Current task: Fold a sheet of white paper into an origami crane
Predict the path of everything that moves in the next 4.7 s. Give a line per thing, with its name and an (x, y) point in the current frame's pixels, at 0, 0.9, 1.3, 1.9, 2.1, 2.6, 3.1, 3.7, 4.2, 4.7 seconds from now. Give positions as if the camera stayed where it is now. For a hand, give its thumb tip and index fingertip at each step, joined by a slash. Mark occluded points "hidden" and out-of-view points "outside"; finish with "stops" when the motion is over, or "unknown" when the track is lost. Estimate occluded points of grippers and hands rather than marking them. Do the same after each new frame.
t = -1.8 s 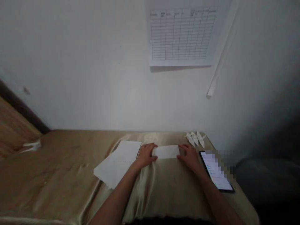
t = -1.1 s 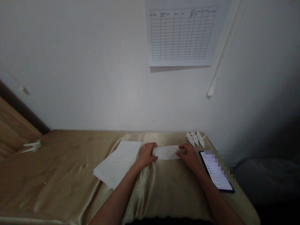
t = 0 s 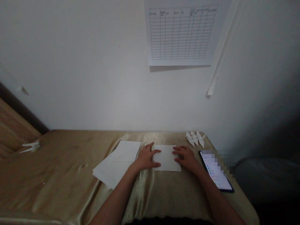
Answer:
white paper sheet for folding: (167, 157) (168, 153) stops
left hand: (159, 167)/(160, 152) (160, 160)/(164, 153) (163, 169)/(165, 154) (163, 171)/(165, 155) (164, 169)/(165, 156) (163, 157)/(162, 158) (161, 156)/(160, 142) (162, 156)/(163, 152) stops
right hand: (177, 159)/(173, 152) (177, 157)/(175, 156) (175, 159)/(171, 154) (175, 159)/(171, 154) (173, 161)/(172, 156) (177, 154)/(176, 154) (176, 153)/(178, 152) (174, 155)/(176, 152) stops

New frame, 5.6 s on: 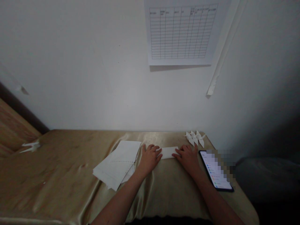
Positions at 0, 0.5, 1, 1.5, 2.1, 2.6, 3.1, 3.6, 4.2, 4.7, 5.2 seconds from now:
left hand: (161, 155)/(163, 151) (163, 155)/(164, 150) (165, 156)/(166, 150) (167, 157)/(166, 150) (167, 157)/(166, 150) (166, 158)/(165, 150) (159, 160)/(162, 152) (159, 161)/(161, 152) (168, 159)/(162, 150) (162, 160)/(161, 152) (156, 162)/(159, 154)
right hand: (174, 154)/(175, 151) (175, 152)/(176, 151) (175, 153)/(176, 151) (172, 156)/(175, 150) (172, 155)/(176, 152) (173, 156)/(178, 148) (180, 156)/(178, 149) (180, 157)/(178, 151) (171, 158)/(175, 148) (178, 158)/(176, 148) (184, 158)/(177, 149)

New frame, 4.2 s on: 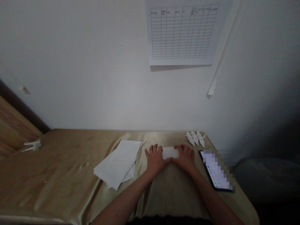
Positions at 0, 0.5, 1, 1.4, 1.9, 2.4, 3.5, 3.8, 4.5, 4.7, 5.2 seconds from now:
left hand: (169, 159)/(162, 150) (162, 160)/(161, 152) (156, 161)/(159, 153) (162, 159)/(160, 153) (168, 159)/(161, 150) (161, 160)/(161, 153) (159, 161)/(162, 152) (159, 157)/(162, 154) (164, 161)/(164, 153) (164, 162)/(164, 153) (166, 164)/(166, 154)
right hand: (172, 158)/(176, 148) (178, 158)/(176, 148) (184, 157)/(178, 149) (178, 156)/(178, 150) (172, 158)/(176, 148) (181, 158)/(177, 149) (180, 159)/(176, 149) (179, 157)/(175, 151) (174, 155)/(172, 154) (176, 154)/(175, 155) (174, 152)/(173, 153)

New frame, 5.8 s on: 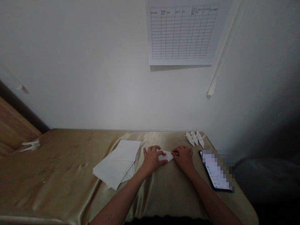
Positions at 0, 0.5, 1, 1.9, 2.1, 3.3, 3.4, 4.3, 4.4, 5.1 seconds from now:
right hand: (173, 152)/(172, 153) (173, 152)/(173, 153) (173, 152)/(173, 152) (170, 158)/(176, 149) (171, 157)/(176, 150) (182, 147)/(179, 147) (181, 146)/(179, 147) (174, 156)/(176, 148) (174, 159)/(175, 149) (172, 159)/(174, 149)

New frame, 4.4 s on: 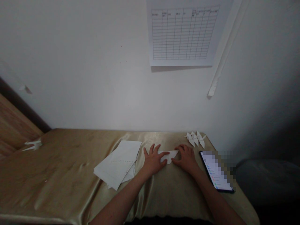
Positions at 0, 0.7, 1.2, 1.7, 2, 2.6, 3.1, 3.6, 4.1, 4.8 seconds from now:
right hand: (174, 159)/(176, 149) (172, 159)/(174, 150) (175, 157)/(175, 150) (180, 152)/(177, 149) (181, 151)/(178, 149) (180, 151)/(178, 149) (176, 157)/(178, 149) (172, 163)/(177, 150) (176, 157)/(175, 150) (180, 151)/(176, 150)

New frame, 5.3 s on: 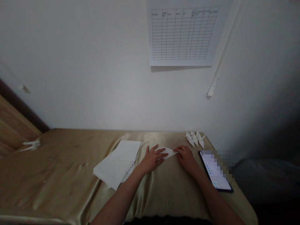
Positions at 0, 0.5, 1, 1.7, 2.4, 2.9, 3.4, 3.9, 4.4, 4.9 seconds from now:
white paper sheet for folding: (167, 153) (163, 153) (163, 152) (161, 150) (163, 152) (164, 152) (165, 153) (165, 155) (166, 156) (167, 158)
left hand: (164, 160)/(168, 155) (166, 164)/(165, 153) (166, 164)/(165, 153) (166, 158)/(163, 154) (164, 158)/(163, 153) (161, 159)/(162, 154) (165, 160)/(165, 158) (162, 160)/(162, 151) stops
right hand: (179, 154)/(173, 151) (200, 164)/(190, 150) (219, 182)/(213, 157) (215, 173)/(210, 159) (210, 164)/(207, 154) (188, 161)/(183, 150) (175, 157)/(173, 156) (175, 159)/(172, 159) (175, 157)/(173, 157) (175, 154)/(174, 156)

